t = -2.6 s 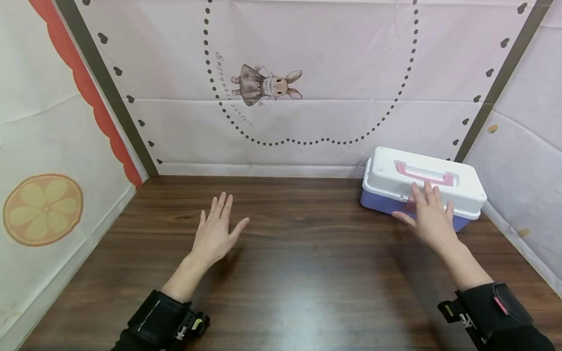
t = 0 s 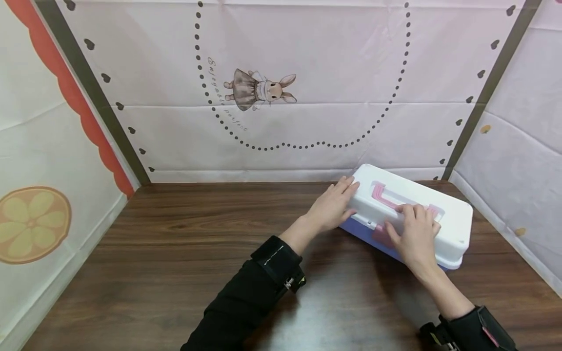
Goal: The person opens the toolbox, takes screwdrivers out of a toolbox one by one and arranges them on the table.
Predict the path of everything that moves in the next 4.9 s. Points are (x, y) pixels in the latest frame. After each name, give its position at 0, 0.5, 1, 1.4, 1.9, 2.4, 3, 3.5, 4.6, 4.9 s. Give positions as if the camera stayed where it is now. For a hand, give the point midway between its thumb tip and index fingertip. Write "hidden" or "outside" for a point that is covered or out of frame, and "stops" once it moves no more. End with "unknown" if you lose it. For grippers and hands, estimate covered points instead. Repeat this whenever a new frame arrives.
white and blue toolbox with pink handle: (406, 216) (396, 217) (366, 214) (341, 213) (322, 215) (324, 217) (322, 220) (312, 226) (295, 237) (295, 238)
left hand: (345, 197) (339, 203) (314, 210) (297, 216) (286, 224) (280, 205) (272, 192) (266, 207) (263, 253) (266, 245)
right hand: (379, 216) (370, 219) (348, 221) (333, 220) (323, 220) (356, 211) (354, 210) (344, 199) (309, 191) (308, 194)

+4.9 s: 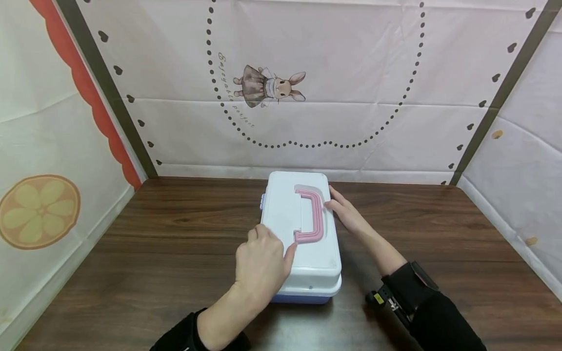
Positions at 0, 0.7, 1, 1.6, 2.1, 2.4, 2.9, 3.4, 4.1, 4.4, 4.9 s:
white and blue toolbox with pink handle: (299, 237) (297, 237) (298, 237) (297, 237) (296, 236) (295, 235) (295, 234) (290, 234) (289, 233) (287, 231) (278, 231)
left hand: (270, 243) (310, 263) (310, 264) (309, 264) (306, 256) (299, 252) (295, 249) (314, 250) (299, 243) (287, 237) (214, 222)
right hand: (314, 193) (320, 223) (320, 224) (328, 221) (329, 216) (321, 225) (318, 226) (306, 214) (326, 213) (321, 237) (318, 242)

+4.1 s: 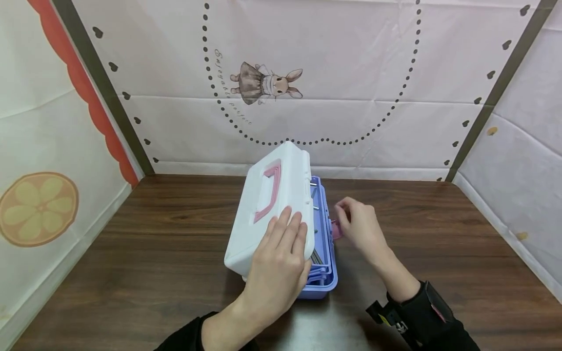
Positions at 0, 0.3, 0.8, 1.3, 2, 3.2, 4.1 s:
white and blue toolbox with pink handle: (285, 229) (284, 228) (275, 228) (262, 230) (258, 234) stops
left hand: (295, 240) (284, 233) (211, 219) (145, 249) (153, 263) (174, 206) (172, 208)
right hand: (322, 209) (318, 234) (315, 238) (314, 240) (315, 239) (314, 240) (267, 219)

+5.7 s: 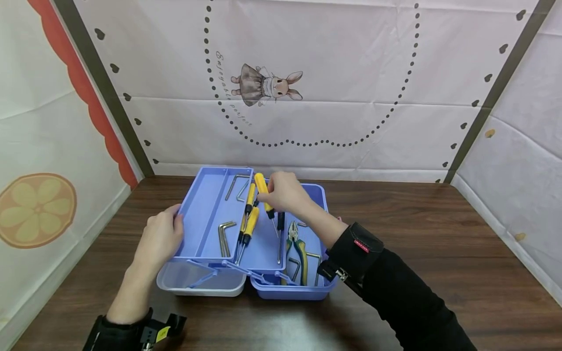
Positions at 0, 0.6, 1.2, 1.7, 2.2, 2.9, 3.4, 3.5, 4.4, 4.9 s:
yellow-handled screwdriver: (267, 202) (330, 178) (388, 207) (422, 230) (437, 239) stops
right hand: (255, 200) (315, 173) (372, 200) (402, 222) (424, 231) (424, 234) (419, 226) (409, 221) (306, 195) (260, 207)

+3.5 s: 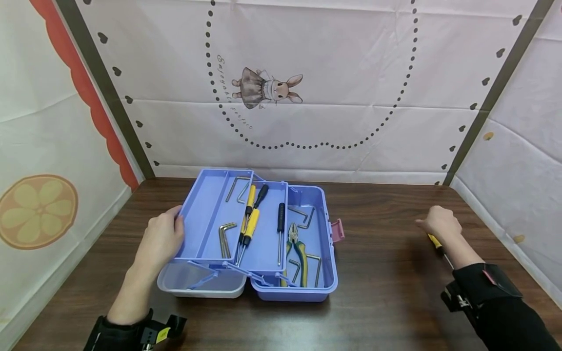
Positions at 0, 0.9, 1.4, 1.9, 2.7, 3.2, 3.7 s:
yellow-handled screwdriver: (249, 235) (249, 235) (249, 235) (248, 235) (255, 233) (267, 230) (274, 208)
right hand: (408, 222) (306, 197) (261, 209) (245, 217) (245, 221) (248, 219) (257, 198)

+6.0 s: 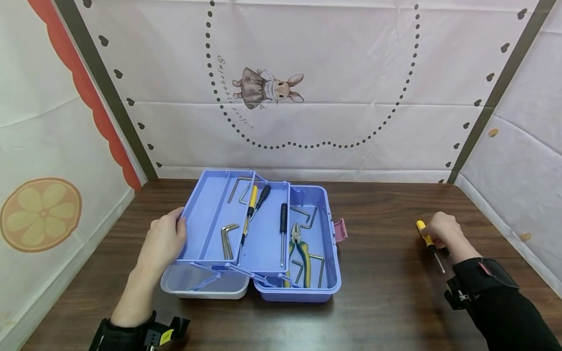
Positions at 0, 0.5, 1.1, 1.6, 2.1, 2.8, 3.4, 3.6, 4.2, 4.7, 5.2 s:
black-handled screwdriver: (283, 232) (283, 232) (283, 232) (283, 232) (283, 232) (281, 231) (276, 232) (276, 231) (272, 224) (270, 200) (311, 176)

